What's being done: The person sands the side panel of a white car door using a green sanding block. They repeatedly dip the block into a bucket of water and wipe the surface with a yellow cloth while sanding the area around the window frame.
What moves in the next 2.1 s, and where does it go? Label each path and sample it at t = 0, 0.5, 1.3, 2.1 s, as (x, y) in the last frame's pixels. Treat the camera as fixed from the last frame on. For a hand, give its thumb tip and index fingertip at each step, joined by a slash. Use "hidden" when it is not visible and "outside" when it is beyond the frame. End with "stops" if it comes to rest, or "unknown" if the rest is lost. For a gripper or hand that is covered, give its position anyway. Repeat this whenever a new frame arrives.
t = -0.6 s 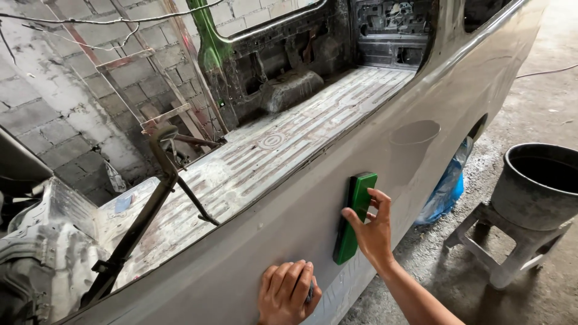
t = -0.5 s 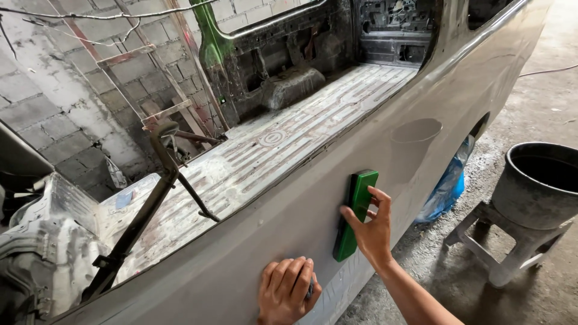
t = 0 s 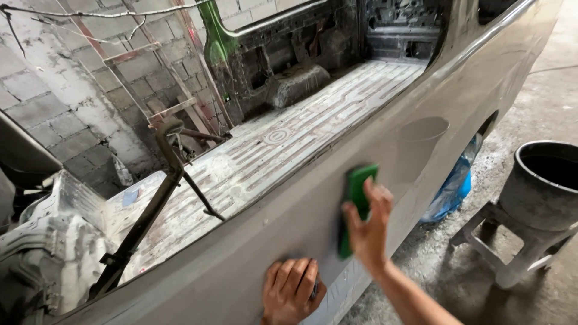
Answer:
green sanding block: (358, 210) (337, 218) (333, 215) (288, 235)
small dark gray pad: (313, 291) (314, 289) (268, 298) (272, 292)
left hand: (315, 273)/(314, 260) (315, 272)/(314, 260) (274, 281)/(269, 269) (277, 273)/(272, 260)
right hand: (340, 211)/(360, 188) (327, 214)/(346, 186) (311, 223)/(326, 195) (291, 237)/(300, 206)

